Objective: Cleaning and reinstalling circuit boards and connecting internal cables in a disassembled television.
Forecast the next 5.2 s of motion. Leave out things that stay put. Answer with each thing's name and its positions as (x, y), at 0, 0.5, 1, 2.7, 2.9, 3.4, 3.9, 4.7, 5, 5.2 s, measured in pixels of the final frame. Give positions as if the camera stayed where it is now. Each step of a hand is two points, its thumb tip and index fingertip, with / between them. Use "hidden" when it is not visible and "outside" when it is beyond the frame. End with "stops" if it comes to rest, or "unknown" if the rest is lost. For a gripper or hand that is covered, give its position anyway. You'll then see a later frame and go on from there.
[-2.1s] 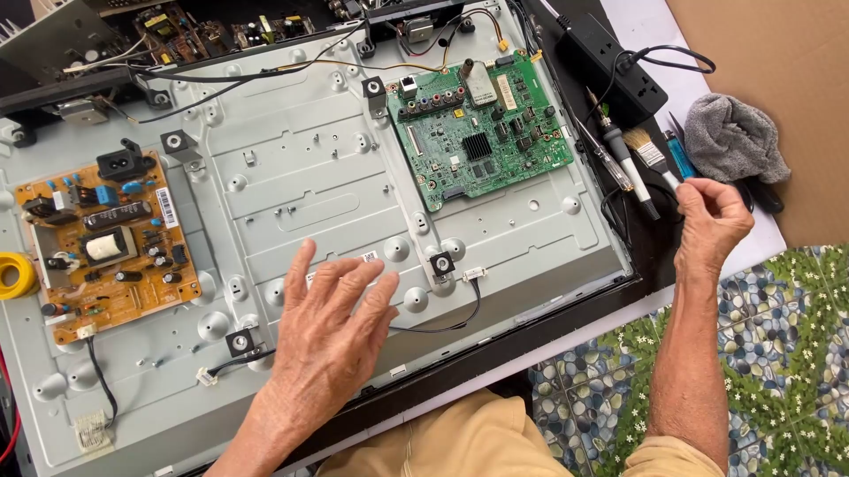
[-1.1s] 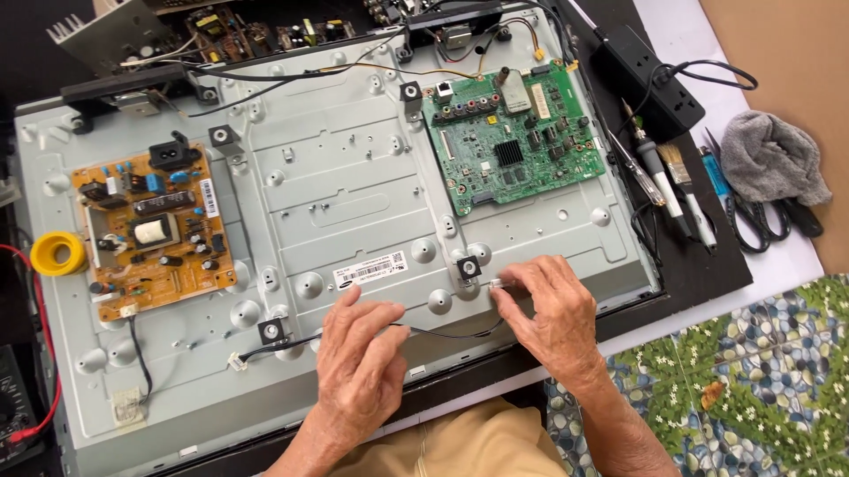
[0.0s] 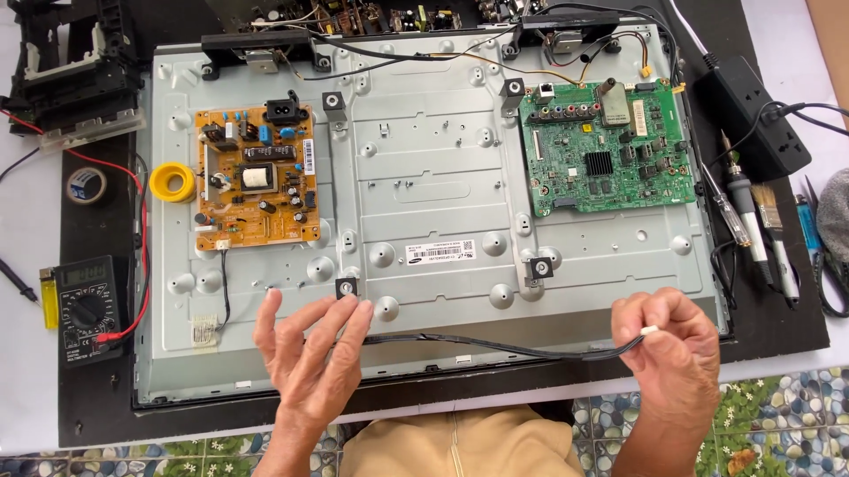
black cable with white connectors: (478, 343) (525, 341) (490, 339) (451, 398) (423, 358) (466, 277) (481, 297) (487, 284) (481, 283) (474, 282)
left hand: (345, 314)/(371, 304) (382, 387)/(381, 362) (329, 424)/(337, 396) (233, 366)/(232, 401) (212, 374)/(226, 393) (307, 340)/(281, 310) (339, 355)/(343, 332) (340, 311)/(344, 297) (330, 279)/(341, 258) (325, 284)/(340, 258)
right hand: (648, 340)/(655, 329) (711, 297)/(725, 273) (670, 282)/(690, 263) (649, 443)/(651, 419) (636, 394)/(626, 382) (633, 270)/(641, 244) (630, 271)/(632, 244) (643, 268)/(662, 242) (637, 286)/(657, 257) (618, 289)/(638, 264)

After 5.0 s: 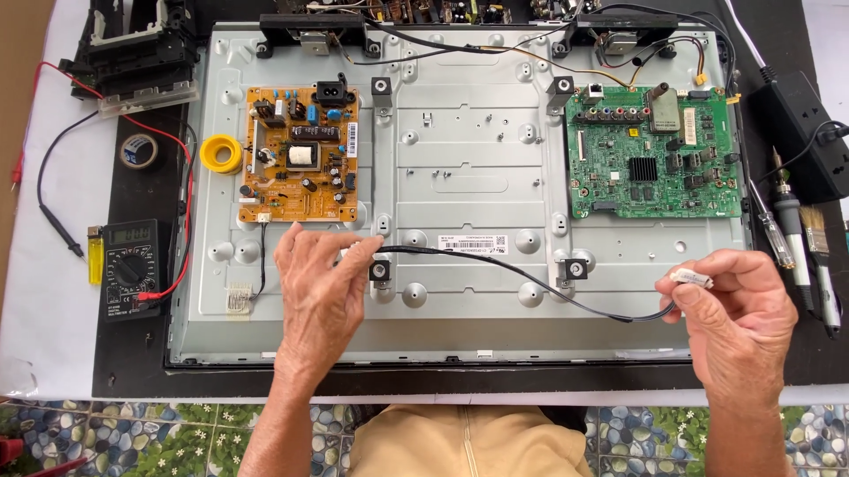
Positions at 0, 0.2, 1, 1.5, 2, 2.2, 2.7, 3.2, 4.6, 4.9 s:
black cable with white connectors: (520, 273) (512, 271) (511, 261) (513, 268) (515, 271) (516, 270) (548, 275) (507, 229) (505, 260) (505, 267)
left hand: (368, 258)/(381, 238) (362, 262)/(379, 239) (360, 272)/(389, 242) (471, 299)/(503, 270) (472, 263)/(485, 249) (477, 261)/(490, 248) (513, 276)/(525, 260) (474, 224)/(484, 222) (459, 268)/(481, 251) (468, 276)/(489, 253)
right hand: (682, 297)/(707, 269) (660, 298)/(685, 274) (632, 272)/(642, 254) (636, 271)/(654, 246) (656, 293)/(676, 275) (657, 294)/(674, 276) (705, 248)/(738, 244) (639, 224)/(633, 211) (627, 222)/(622, 218) (632, 221)/(622, 216)

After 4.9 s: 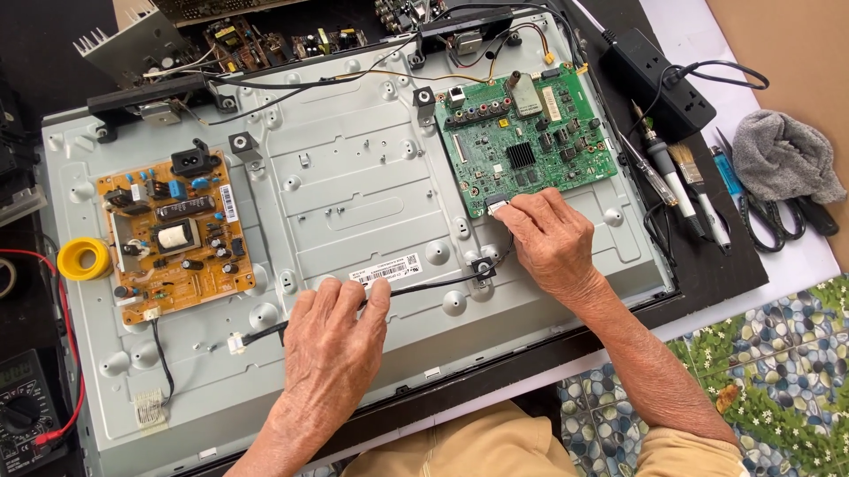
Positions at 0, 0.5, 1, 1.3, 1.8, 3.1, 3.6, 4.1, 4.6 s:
black cable with white connectors: (405, 289) (407, 287) (405, 292) (407, 291) (407, 286) (322, 334) (303, 351) (469, 264) (470, 264)
left hand: (370, 310)/(382, 282) (374, 307)/(386, 281) (370, 312)/(384, 281) (372, 312)/(384, 282) (374, 305)/(385, 277) (482, 199)/(486, 201) (486, 197)/(485, 199) (477, 207)/(480, 206) (480, 215)/(478, 207)

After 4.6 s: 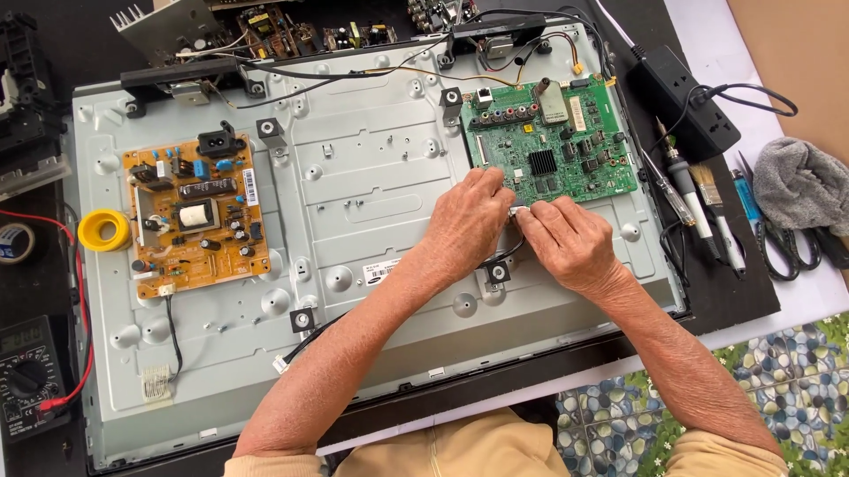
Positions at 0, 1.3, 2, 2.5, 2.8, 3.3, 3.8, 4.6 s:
black cable with white connectors: (488, 261) (314, 331) (311, 335) (480, 267) (477, 268) (484, 259) (370, 280) (379, 292)
left hand: (500, 215)/(499, 207) (501, 218)/(498, 205) (501, 219)/(500, 204) (504, 217)/(499, 206) (496, 206)/(499, 207) (496, 201)/(498, 206) (512, 208)/(512, 208) (518, 214)/(520, 224)
right hand: (527, 211)/(527, 212) (523, 210)/(528, 221) (527, 210)/(524, 195) (532, 214)/(534, 196) (537, 209)/(541, 209) (516, 226)/(533, 222) (585, 231)/(591, 231) (508, 223)/(545, 203)

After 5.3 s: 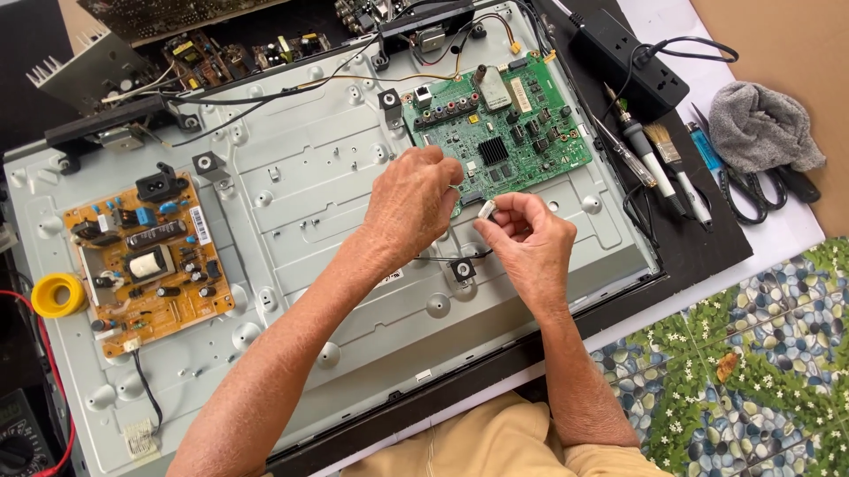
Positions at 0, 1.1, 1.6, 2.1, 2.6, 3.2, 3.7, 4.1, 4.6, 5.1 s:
black cable with white connectors: (424, 258) (399, 267) (399, 277) (395, 281) stops
left hand: (448, 194)/(453, 187) (446, 121)/(439, 111) (475, 197)/(482, 196) (469, 205)/(482, 198) (470, 201)/(478, 193) (476, 196)/(481, 194) (472, 202)/(476, 196) (474, 202)/(476, 198) (472, 204)/(478, 201) (474, 211)/(483, 201)
right hand: (475, 224)/(495, 207) (481, 226)/(499, 211) (475, 218)/(498, 209) (479, 218)/(498, 209) (480, 211)/(495, 209) (484, 204)/(494, 201) (485, 212)/(505, 201) (483, 210)/(502, 210) (478, 216)/(505, 214) (480, 220)/(505, 214)

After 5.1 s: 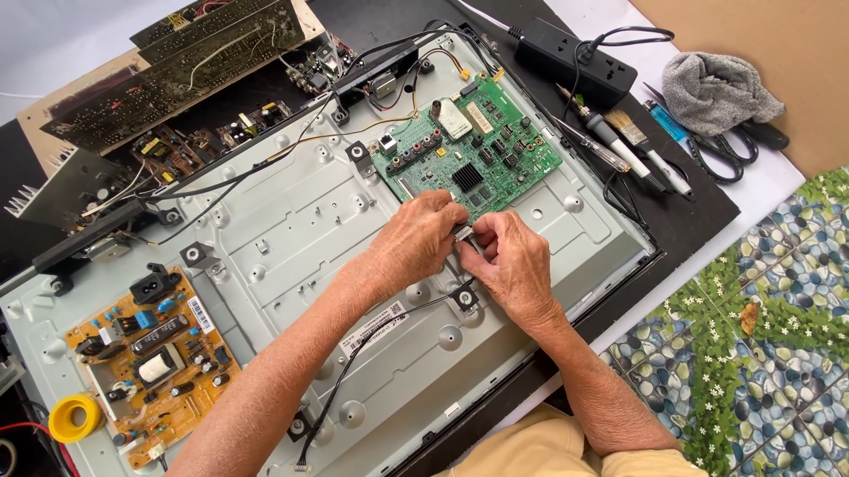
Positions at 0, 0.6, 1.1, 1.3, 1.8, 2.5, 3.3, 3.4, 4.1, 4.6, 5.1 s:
black cable with white connectors: (382, 325) (386, 325) (386, 323) (386, 322) (386, 320) (390, 320) (385, 321) (385, 320) (389, 322) (360, 331) (360, 331)
left hand: (448, 235)/(454, 224) (450, 233)/(460, 223) (454, 236)/(460, 227) (457, 234)/(461, 230) (458, 234)/(461, 230) (452, 241)/(462, 229) (453, 245)/(464, 226) (455, 248)/(457, 226) (457, 246)/(449, 233) (411, 249)/(411, 234) (319, 365)/(311, 335)
right hand: (454, 244)/(477, 233) (459, 243)/(482, 233) (463, 244)/(482, 233) (463, 243)/(481, 233) (470, 250)/(483, 237) (468, 242)/(478, 234) (488, 226)/(479, 218) (485, 230)/(477, 215) (472, 227)/(464, 219) (474, 226)/(454, 210) (596, 152)/(597, 143)

